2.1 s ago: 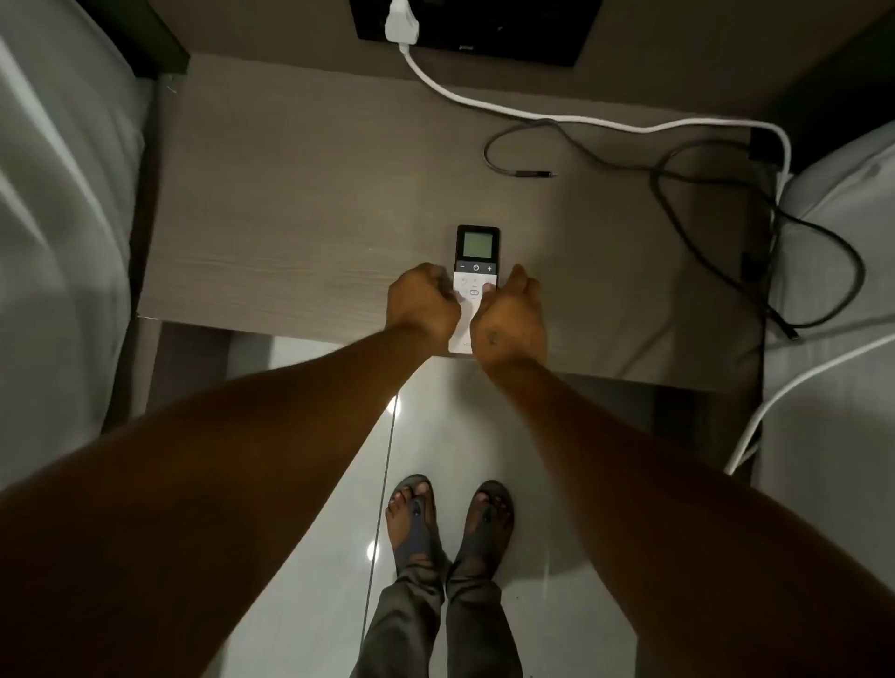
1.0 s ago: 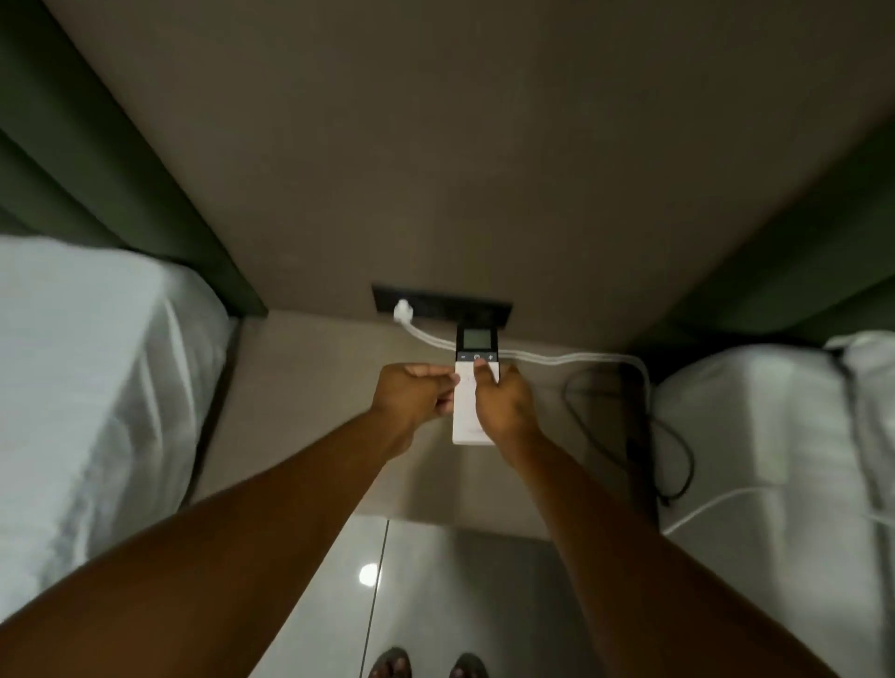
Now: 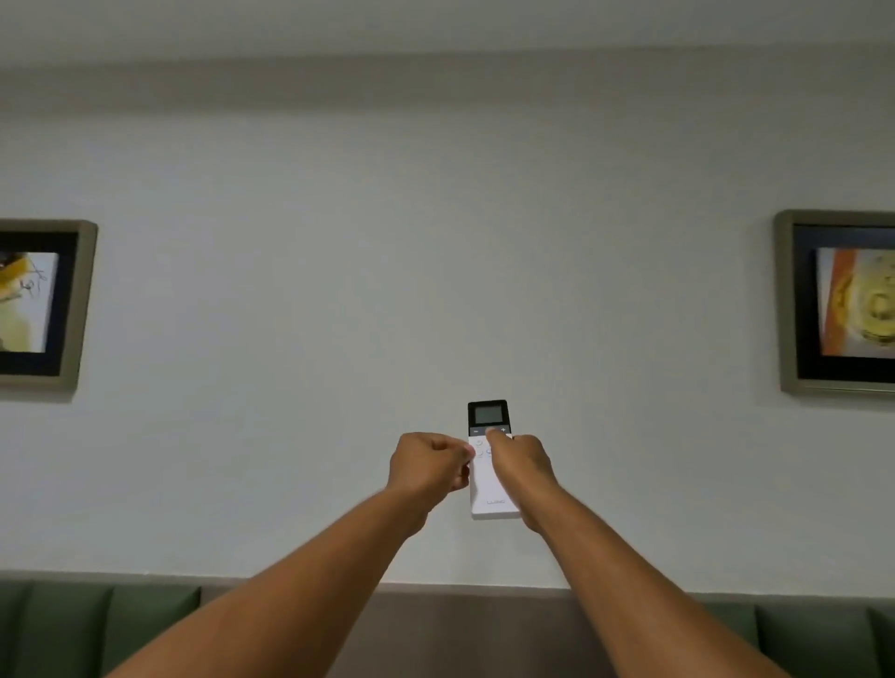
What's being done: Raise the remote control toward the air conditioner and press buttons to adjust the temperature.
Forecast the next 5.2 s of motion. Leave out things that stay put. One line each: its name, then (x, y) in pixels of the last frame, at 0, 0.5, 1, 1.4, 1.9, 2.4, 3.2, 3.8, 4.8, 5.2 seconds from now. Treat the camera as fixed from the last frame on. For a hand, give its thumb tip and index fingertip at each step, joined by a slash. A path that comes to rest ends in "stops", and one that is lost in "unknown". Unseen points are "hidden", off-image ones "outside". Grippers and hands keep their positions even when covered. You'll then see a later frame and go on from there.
white and black air conditioner remote: (491, 460) (418, 449) outside hidden hidden hidden hidden hidden hidden hidden
left hand: (465, 449)/(473, 453) (373, 422)/(366, 387) outside unknown
right hand: (494, 439)/(487, 456) (420, 426)/(410, 447) outside unknown

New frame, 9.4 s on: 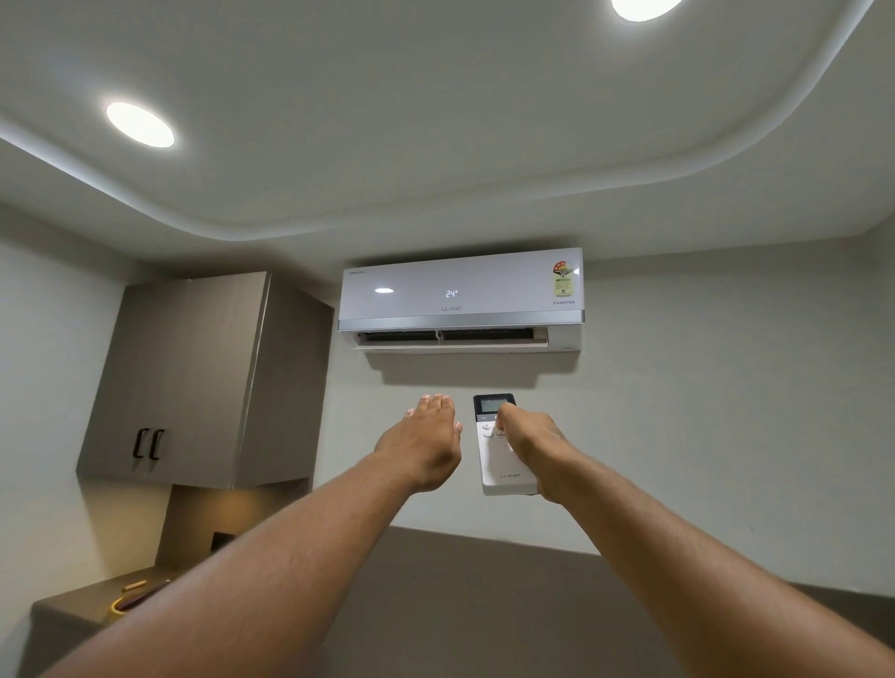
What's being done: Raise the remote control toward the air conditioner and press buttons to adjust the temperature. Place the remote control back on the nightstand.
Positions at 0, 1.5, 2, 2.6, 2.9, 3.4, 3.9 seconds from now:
white and black air conditioner remote: (501, 443) (866, 469) hidden hidden hidden hidden hidden
left hand: (456, 423)/(446, 395) (761, 438)/(744, 406) outside unknown
right hand: (501, 422)/(496, 436) (865, 441)/(858, 459) unknown

